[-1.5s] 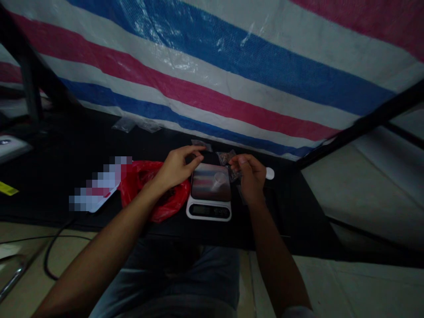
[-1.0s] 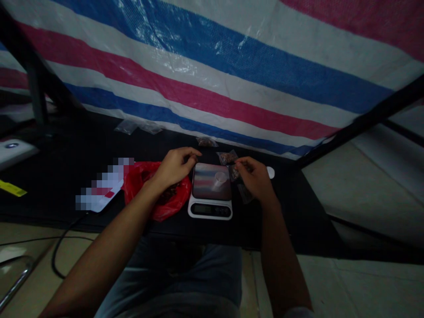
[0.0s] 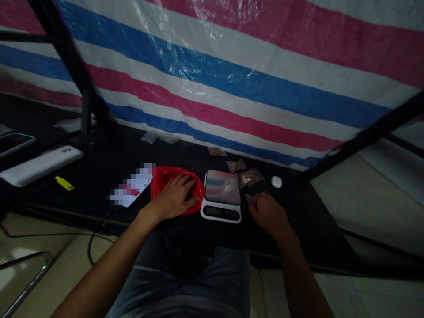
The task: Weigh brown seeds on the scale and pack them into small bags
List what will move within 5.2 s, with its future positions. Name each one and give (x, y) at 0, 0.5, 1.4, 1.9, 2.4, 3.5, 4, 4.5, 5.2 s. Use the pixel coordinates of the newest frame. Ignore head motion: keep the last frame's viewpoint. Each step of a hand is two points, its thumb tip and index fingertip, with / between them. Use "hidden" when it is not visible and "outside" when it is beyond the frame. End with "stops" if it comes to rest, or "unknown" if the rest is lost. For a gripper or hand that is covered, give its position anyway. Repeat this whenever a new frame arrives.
red plastic bag of seeds: (176, 189) (176, 166) (181, 176) stops
small clear seed bag: (252, 199) (255, 200) (225, 224) (218, 234) (214, 234) (184, 166) (186, 164) (223, 153) hidden
small clear seed bag: (245, 179) (245, 179) (245, 179) (245, 179) (245, 179) (245, 179) (245, 179) (244, 178) (239, 170)
left hand: (196, 197)/(197, 181) (195, 159)/(191, 148) (230, 232)/(217, 249) (215, 225)/(209, 250) (222, 257)/(216, 208) (179, 168)/(178, 162) (181, 167)/(182, 162) (218, 165)/(224, 152) (237, 167)/(227, 170)
right hand: (254, 203)/(253, 207) (256, 204)/(254, 209) (235, 227)/(236, 236) (228, 231)/(229, 245) (224, 229)/(224, 242) (249, 206)/(247, 214) (249, 206)/(246, 213) (250, 185)/(243, 170) (234, 175)/(232, 164)

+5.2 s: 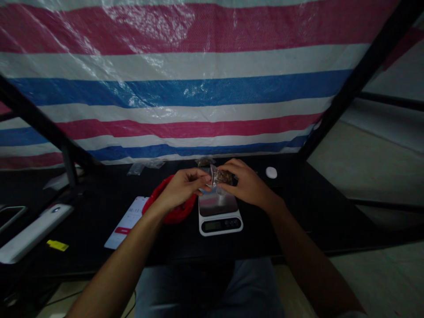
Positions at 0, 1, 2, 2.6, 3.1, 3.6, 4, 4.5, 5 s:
small clear seed bag: (222, 178) (195, 257) (175, 227) (171, 190) stops
left hand: (216, 177)/(211, 181) (197, 251)/(187, 264) (186, 227)/(185, 213) (170, 195)/(170, 189) (168, 192)/(166, 190) unknown
right hand: (220, 183)/(214, 173) (193, 261)/(196, 267) (211, 209)/(213, 222) (212, 173)/(205, 171) (209, 172)/(196, 170) (204, 174)/(196, 175) (204, 175)/(204, 175) (205, 176)/(200, 179) (215, 169)/(212, 171)

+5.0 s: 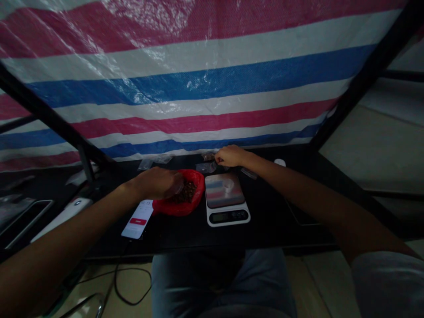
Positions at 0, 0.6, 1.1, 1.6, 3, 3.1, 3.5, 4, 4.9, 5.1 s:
small clear seed bag: (178, 185) (172, 177) (209, 165) stops
small clear seed bag: hidden hidden (228, 162) (224, 154) (211, 165) (211, 165) (212, 168) (215, 169) (214, 167) (204, 166)
left hand: (172, 186)/(178, 183) (171, 181)/(183, 172) (205, 171)/(216, 157) (207, 158)/(208, 159) (214, 168)/(214, 173) (214, 168)/(214, 173) (216, 168)/(207, 178) (210, 171)/(204, 177) (218, 170)/(215, 158) (212, 172)/(206, 158)
right hand: (221, 162)/(218, 165) (204, 166)/(200, 170) (232, 165)/(225, 155) (224, 159)/(223, 150) (214, 174)/(218, 174) (215, 173)/(218, 174) (216, 172)/(216, 177) (222, 167)/(224, 170) (222, 160)/(224, 166) (225, 159)/(226, 165)

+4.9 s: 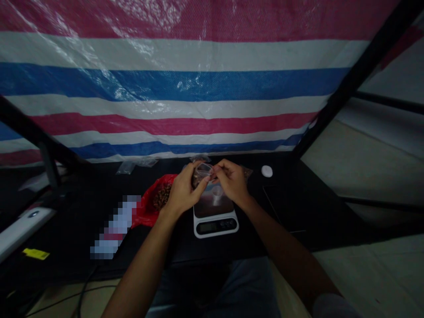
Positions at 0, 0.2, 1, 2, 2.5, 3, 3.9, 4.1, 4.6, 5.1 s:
small clear seed bag: (247, 172) (247, 172) (247, 172) (238, 173) (235, 174) (232, 174) (226, 162) (224, 167) (211, 170) (206, 168)
small clear seed bag: (203, 174) (193, 173) (158, 190) (160, 191) (161, 192) hidden hidden hidden hidden hidden
left hand: (208, 178)/(205, 164) (200, 179)/(195, 164) (158, 195)/(160, 182) (158, 194)/(164, 185) (160, 195)/(162, 189) unknown
right hand: (212, 167)/(213, 174) (215, 165)/(216, 172) (214, 169)/(214, 176) (231, 165)/(227, 158) (232, 176)/(229, 165) (231, 179)/(231, 169) (223, 159)/(224, 158) (216, 166)/(216, 163) (213, 172)/(211, 174) (217, 166)/(216, 170)

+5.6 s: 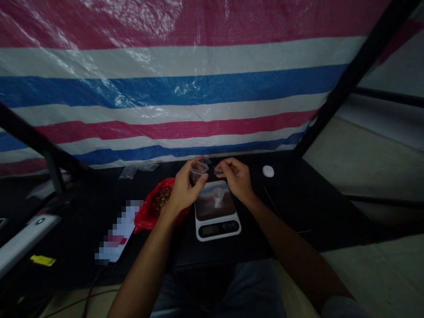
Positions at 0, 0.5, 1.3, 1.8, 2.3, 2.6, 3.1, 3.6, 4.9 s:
small clear seed bag: (199, 169) (161, 193) (159, 194) (184, 178) (215, 173) (227, 170) stops
small clear seed bag: (201, 161) (201, 161) (201, 161) (201, 161) (203, 160) (203, 160) (214, 156) (208, 173) (200, 187)
left hand: (207, 174)/(204, 159) (163, 194)/(165, 186) (158, 194)/(157, 189) (185, 186)/(190, 176) unknown
right hand: (220, 163)/(218, 168) (221, 163)/(219, 171) (219, 165)/(219, 177) (231, 156)/(228, 166) (241, 150)/(236, 161) (240, 151)/(235, 161) (227, 155)/(225, 162) (218, 167)/(215, 173) (204, 186)/(210, 186)

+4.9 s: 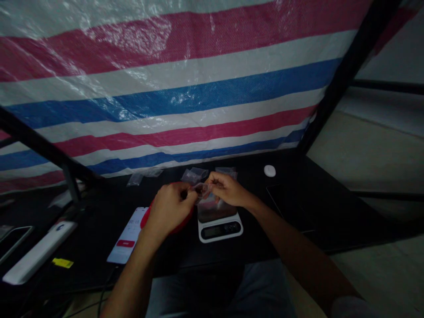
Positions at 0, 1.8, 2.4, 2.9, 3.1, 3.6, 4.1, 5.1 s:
small clear seed bag: (201, 190) hidden (212, 167) stops
right hand: (203, 189)/(209, 189) (213, 173)/(215, 178) (225, 178)/(222, 172) (232, 173)/(231, 169) (229, 169)/(229, 165) (224, 168)/(221, 168) stops

